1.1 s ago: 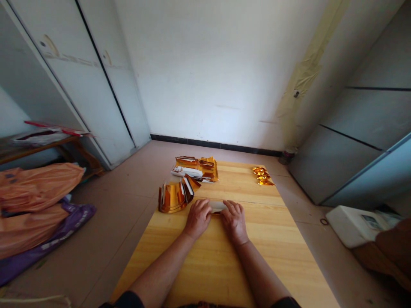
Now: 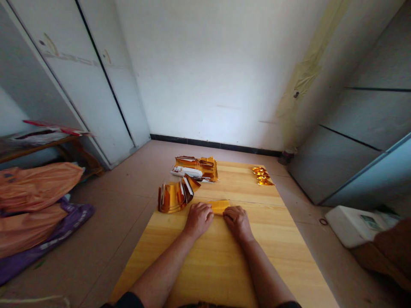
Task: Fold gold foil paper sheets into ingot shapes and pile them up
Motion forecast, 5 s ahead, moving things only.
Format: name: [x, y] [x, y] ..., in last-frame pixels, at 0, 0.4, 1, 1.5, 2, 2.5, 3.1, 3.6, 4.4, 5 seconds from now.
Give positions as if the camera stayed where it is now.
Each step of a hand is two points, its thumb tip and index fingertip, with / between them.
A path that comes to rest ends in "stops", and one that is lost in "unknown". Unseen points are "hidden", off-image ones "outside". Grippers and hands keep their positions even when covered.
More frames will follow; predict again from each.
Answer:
left hand: [211, 214]/[213, 214] [210, 210]/[210, 212] [210, 207]/[208, 209] [215, 209]/[215, 213] [212, 215]/[215, 214] [212, 216]/[216, 214] [210, 218]/[215, 216] [209, 217]/[215, 214] [211, 211]/[215, 206] [211, 218]/[213, 218]
right hand: [226, 214]/[223, 217] [229, 208]/[225, 208] [228, 207]/[227, 209] [226, 208]/[225, 210] [225, 208]/[226, 210] [227, 210]/[227, 209] [230, 208]/[230, 209] [223, 210]/[230, 206] [234, 206]/[232, 205] [232, 213]/[227, 216]

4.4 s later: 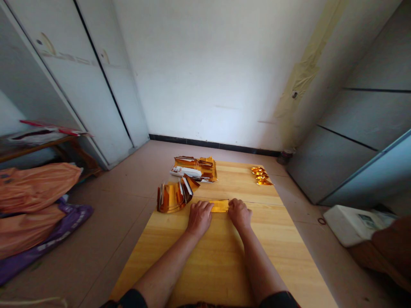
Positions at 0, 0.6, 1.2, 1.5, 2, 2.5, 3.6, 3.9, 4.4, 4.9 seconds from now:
left hand: [210, 211]/[215, 205] [210, 218]/[213, 218] [211, 216]/[211, 216] [209, 214]/[208, 208] [209, 215]/[211, 209] [206, 218]/[212, 212] [212, 222]/[214, 216] stops
right hand: [233, 206]/[231, 205] [231, 213]/[226, 216] [230, 212]/[226, 199] [229, 212]/[225, 207] [223, 214]/[224, 212] [230, 224]/[223, 219] [222, 221]/[217, 219] [230, 217]/[226, 218] [225, 208]/[225, 196] [221, 209]/[220, 204]

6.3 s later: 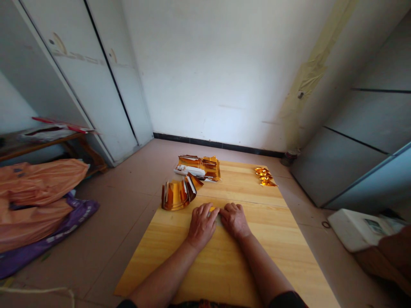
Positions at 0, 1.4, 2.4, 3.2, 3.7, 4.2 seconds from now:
left hand: [213, 220]/[218, 210] [214, 220]/[217, 218] [220, 229]/[224, 225] [219, 225]/[222, 223] [219, 219]/[219, 225] [217, 223]/[219, 227]
right hand: [221, 214]/[219, 213] [231, 223]/[224, 220] [233, 228]/[226, 220] [227, 225]/[225, 225] [228, 224]/[225, 222] [227, 217]/[226, 219]

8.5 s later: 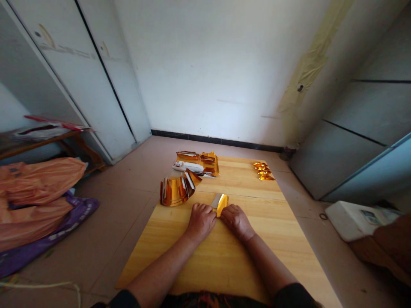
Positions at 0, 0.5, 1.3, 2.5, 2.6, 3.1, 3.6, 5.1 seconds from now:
left hand: [215, 217]/[216, 218] [213, 218]/[216, 219] [213, 218]/[215, 220] [213, 220]/[218, 217] [213, 220]/[217, 218] [212, 220]/[217, 217] [213, 220]/[217, 219] [210, 208]/[211, 212]
right hand: [220, 215]/[223, 220] [220, 213]/[222, 218] [220, 212]/[219, 214] [221, 210]/[221, 212] [221, 209]/[221, 211] [221, 208]/[221, 210] [225, 209]/[221, 210] [219, 215]/[218, 214]

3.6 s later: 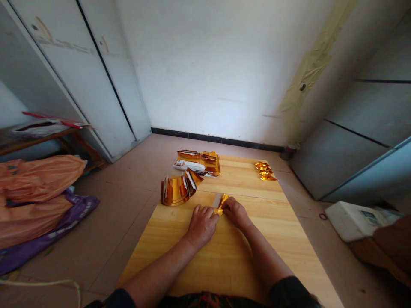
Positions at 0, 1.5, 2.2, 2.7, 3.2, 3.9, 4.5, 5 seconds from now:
left hand: [214, 220]/[218, 218] [211, 208]/[212, 211] [212, 211]/[214, 211] [216, 212]/[214, 210] [212, 210]/[213, 211] [210, 214]/[216, 211] [212, 216]/[220, 210] [213, 217]/[223, 212]
right hand: [226, 208]/[223, 210] [220, 214]/[219, 213] [223, 212]/[225, 215] [223, 211]/[224, 215] [223, 211]/[221, 209] [225, 209]/[225, 210] [225, 213]/[224, 213] [226, 209]/[225, 211]

